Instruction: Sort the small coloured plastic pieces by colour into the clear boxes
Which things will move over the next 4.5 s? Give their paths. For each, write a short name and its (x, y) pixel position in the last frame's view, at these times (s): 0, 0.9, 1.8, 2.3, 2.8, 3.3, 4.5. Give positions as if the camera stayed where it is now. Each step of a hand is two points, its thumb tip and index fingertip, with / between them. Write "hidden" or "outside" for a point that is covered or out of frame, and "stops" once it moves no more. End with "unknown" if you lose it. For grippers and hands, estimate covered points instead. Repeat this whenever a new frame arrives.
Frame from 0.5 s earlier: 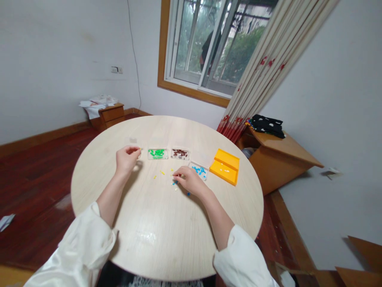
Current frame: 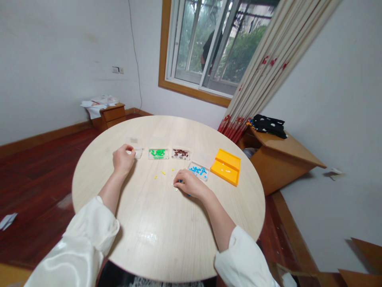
small yellow plastic piece: (164, 173) (164, 173) (165, 172) (164, 168) (136, 151) hidden hidden
left hand: (133, 151)/(134, 150) (155, 159)/(157, 159) (166, 173)/(166, 175) (164, 167)/(164, 170) (136, 151)/(137, 152) (148, 156)/(148, 157) (136, 150)/(137, 148)
right hand: (175, 185)/(174, 186) (182, 171)/(178, 172) (198, 167)/(193, 165) (178, 175)/(174, 174) (176, 175)/(172, 175) (178, 174)/(176, 176) (179, 171)/(176, 172)

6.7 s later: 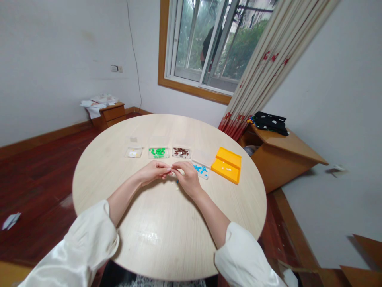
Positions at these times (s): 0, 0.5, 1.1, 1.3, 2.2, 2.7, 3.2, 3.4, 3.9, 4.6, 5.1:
small yellow plastic piece: (156, 176) (156, 176) (156, 176) (156, 176) (156, 176) (156, 176) (157, 178) (156, 175) (147, 150) hidden hidden
left hand: (173, 171)/(172, 175) (159, 157)/(158, 159) (134, 151)/(135, 149) (138, 151)/(139, 152) (137, 151)/(140, 150) (149, 159)/(151, 158) (158, 181)/(158, 180) (157, 176)/(156, 177) (146, 150)/(144, 150) (155, 157)/(156, 155) (170, 165)/(171, 166)

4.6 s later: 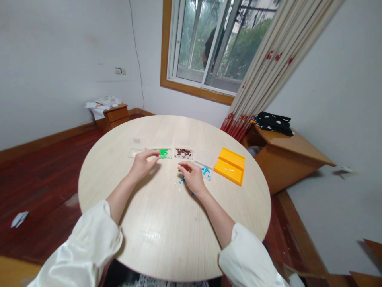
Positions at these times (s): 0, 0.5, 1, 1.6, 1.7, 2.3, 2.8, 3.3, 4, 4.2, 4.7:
small blue plastic piece: hidden hidden (177, 183) (195, 168) (205, 167) hidden hidden hidden hidden hidden hidden
small white plastic piece: hidden hidden hidden hidden hidden hidden (200, 181) (202, 184) (237, 168) hidden hidden
left hand: (159, 157)/(160, 156) (173, 166)/(174, 167) (137, 151)/(138, 150) (177, 170)/(172, 173) (184, 177)/(180, 179) (189, 186)/(190, 184) (186, 184)/(187, 185) (184, 180)/(184, 181) (183, 172)/(183, 175) (184, 170)/(181, 178) (186, 165)/(183, 170)
right hand: (179, 167)/(177, 165) (180, 168)/(176, 167) (178, 184)/(175, 184) (196, 169)/(195, 172) (207, 165)/(206, 168) (242, 170)/(240, 167) (204, 184)/(198, 183) (203, 184)/(200, 187) (237, 170)/(232, 166) (205, 177)/(200, 175) (193, 183)/(189, 183)

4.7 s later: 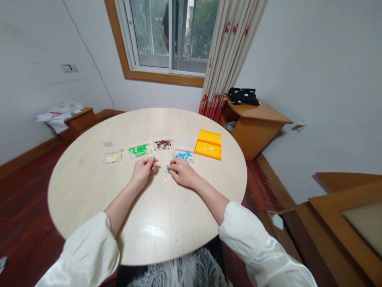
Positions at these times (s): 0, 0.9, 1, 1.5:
left hand: (157, 156)/(157, 162) (166, 172)/(168, 172) (166, 172)/(168, 172) (162, 165)/(163, 166)
right hand: (170, 171)/(166, 172) (187, 153)/(187, 156) (188, 153)/(187, 155) (180, 160)/(178, 160)

